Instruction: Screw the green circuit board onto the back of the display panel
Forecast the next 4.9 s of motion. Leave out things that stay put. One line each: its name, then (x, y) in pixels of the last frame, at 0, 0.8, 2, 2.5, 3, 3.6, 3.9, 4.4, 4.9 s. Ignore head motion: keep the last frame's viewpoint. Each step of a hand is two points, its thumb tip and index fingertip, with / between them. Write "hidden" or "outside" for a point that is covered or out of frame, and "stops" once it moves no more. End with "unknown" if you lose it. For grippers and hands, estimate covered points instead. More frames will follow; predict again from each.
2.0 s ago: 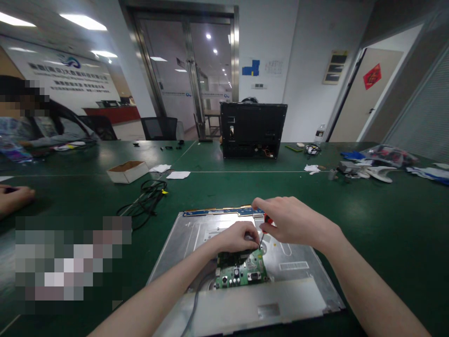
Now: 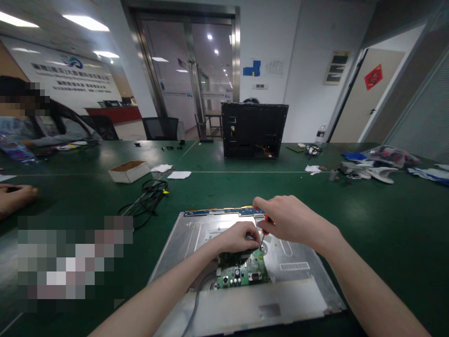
right hand: (264, 221)/(259, 214) (263, 219)/(261, 214) (267, 228)/(258, 219) (262, 222)/(262, 215) (268, 232)/(259, 221) (261, 227)/(255, 216) (265, 228)/(254, 218) (260, 228)/(252, 215) (261, 222)/(256, 213)

